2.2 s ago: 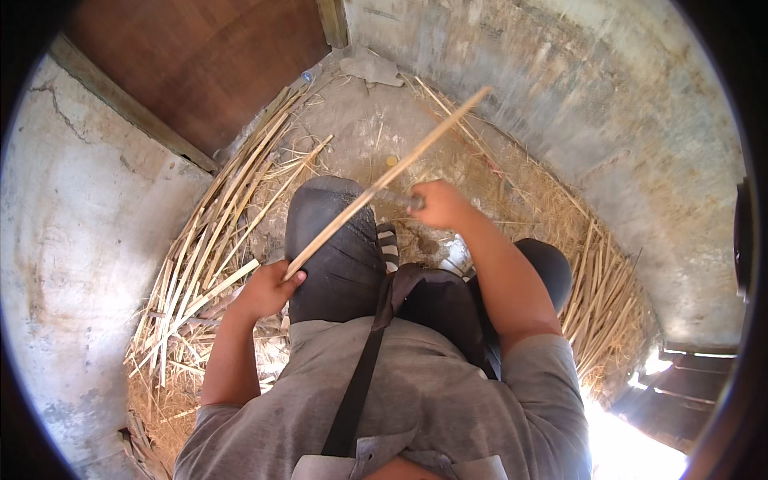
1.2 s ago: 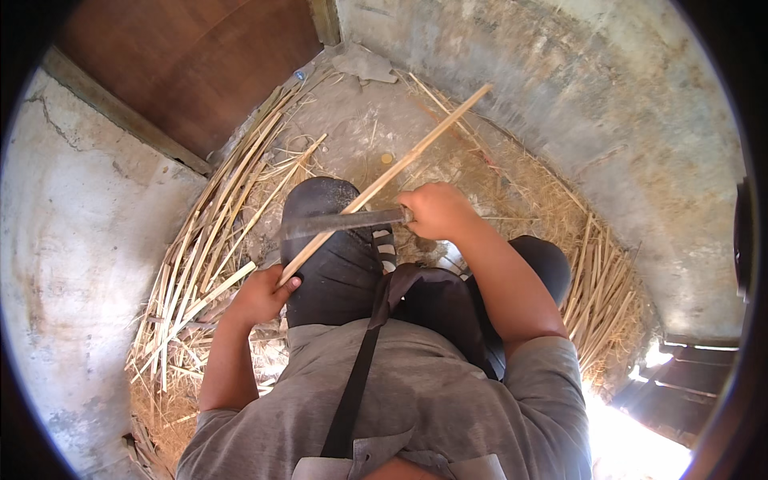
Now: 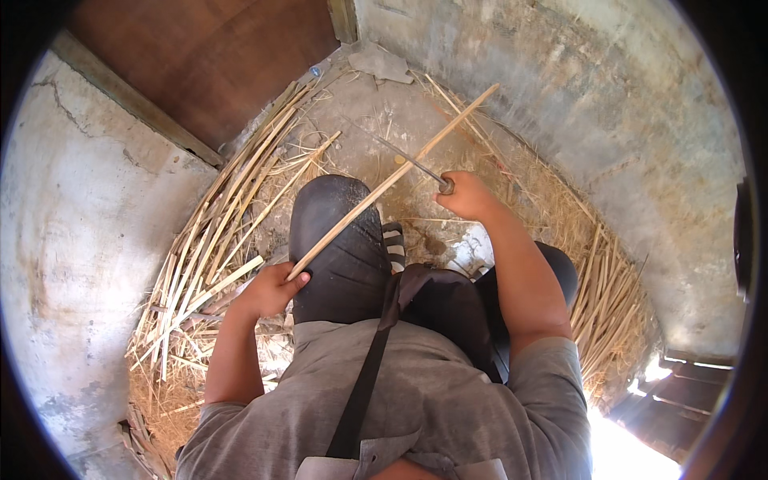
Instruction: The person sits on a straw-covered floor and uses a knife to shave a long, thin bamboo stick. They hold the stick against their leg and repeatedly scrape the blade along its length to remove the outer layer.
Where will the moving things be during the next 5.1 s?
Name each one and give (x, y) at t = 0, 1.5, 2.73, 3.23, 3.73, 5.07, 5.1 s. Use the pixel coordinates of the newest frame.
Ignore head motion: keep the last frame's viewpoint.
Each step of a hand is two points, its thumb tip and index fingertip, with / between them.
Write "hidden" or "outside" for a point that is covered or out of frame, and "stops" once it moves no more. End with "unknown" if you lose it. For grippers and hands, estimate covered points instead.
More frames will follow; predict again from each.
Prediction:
long metal knife: (406, 157) (420, 173) (365, 202) (364, 204) (388, 194) (417, 186) (387, 194)
right hand: (434, 200)/(439, 187) (442, 201)/(443, 187) (426, 215)/(428, 201) (423, 221)/(424, 206) (428, 216)/(430, 201) (436, 208)/(435, 191) (430, 216)/(428, 199)

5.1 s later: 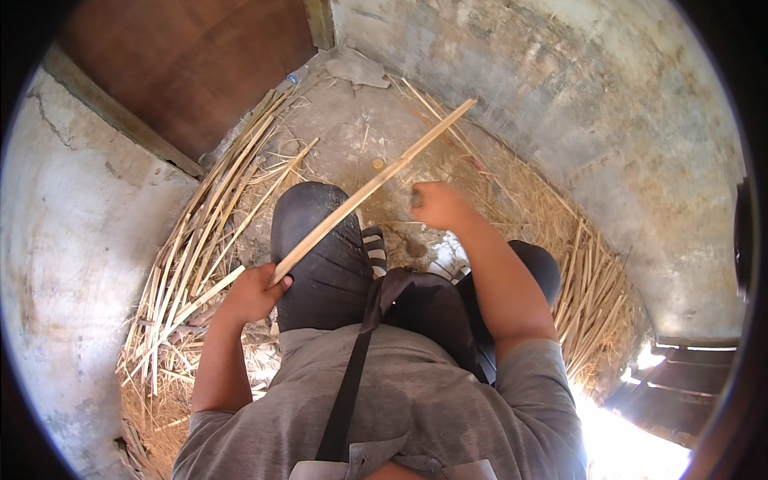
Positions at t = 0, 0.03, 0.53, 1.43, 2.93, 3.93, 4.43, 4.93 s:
long metal knife: (396, 190) (367, 199) (380, 188) (395, 167) (397, 175) (349, 201) (337, 209) (353, 199)

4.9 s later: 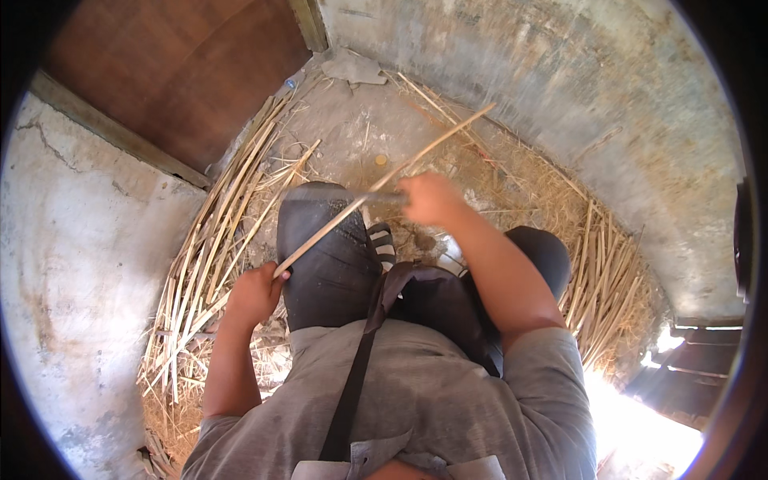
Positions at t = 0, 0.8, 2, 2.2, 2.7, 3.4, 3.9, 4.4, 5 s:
long thin bamboo stick: (379, 184) (375, 173) (369, 171) (367, 170) (374, 172) (373, 172) (362, 164) (373, 176) (363, 191)
long metal knife: (354, 197) (343, 196) (341, 193) (330, 200) (336, 202) (392, 145) (362, 159) (374, 173) (391, 167)
left hand: (286, 274)/(273, 281) (290, 275)/(280, 283) (293, 269)/(284, 278) (292, 272)/(282, 281) (292, 274)/(282, 280) (290, 274)/(280, 279) (288, 277)/(280, 282) (284, 282)/(273, 288) (273, 305)/(265, 320)
right hand: (414, 203)/(410, 189) (402, 212)/(407, 198) (395, 210)/(394, 197) (390, 216)/(387, 204) (403, 206)/(401, 196) (418, 189)/(417, 174) (412, 197)/(409, 187) (419, 192)/(417, 176) (425, 194)/(428, 177)

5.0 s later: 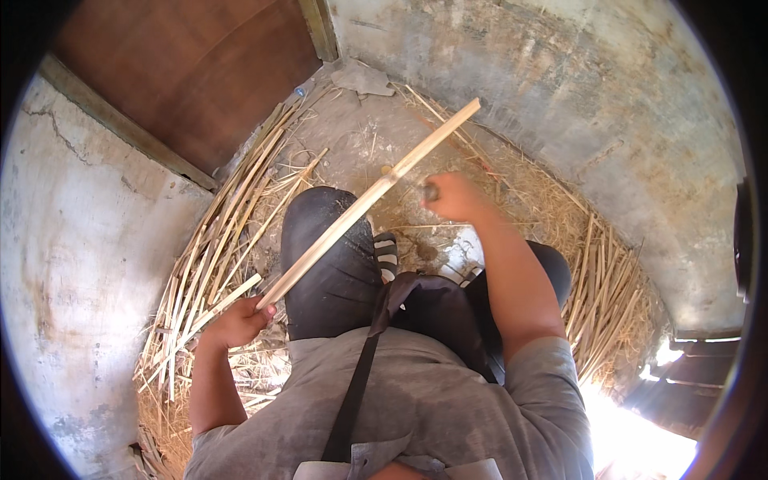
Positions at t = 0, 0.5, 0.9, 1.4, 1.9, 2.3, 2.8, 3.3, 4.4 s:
long thin bamboo stick: (368, 199) (375, 196) (378, 196) (383, 189) (379, 189) (376, 192) (382, 194) (406, 189) (379, 188)
long metal knife: (396, 176) (379, 173) (400, 172) (372, 175) (413, 152) (371, 161) (349, 203) (369, 184) (359, 198)
left hand: (276, 306)/(267, 320) (282, 305)/(272, 312) (286, 300)/(271, 306) (287, 294)/(275, 303) (284, 288)/(276, 301) (280, 297)/(271, 308) (284, 283)/(275, 296) (281, 281)/(273, 286) (289, 281)/(281, 290)
right hand: (429, 203)/(432, 188) (413, 205)/(424, 189) (428, 200)/(432, 188) (422, 203)/(431, 193) (432, 186)/(437, 174) (419, 194)/(427, 184) (416, 207)/(418, 195) (424, 209)/(428, 195) (416, 222)/(414, 210)

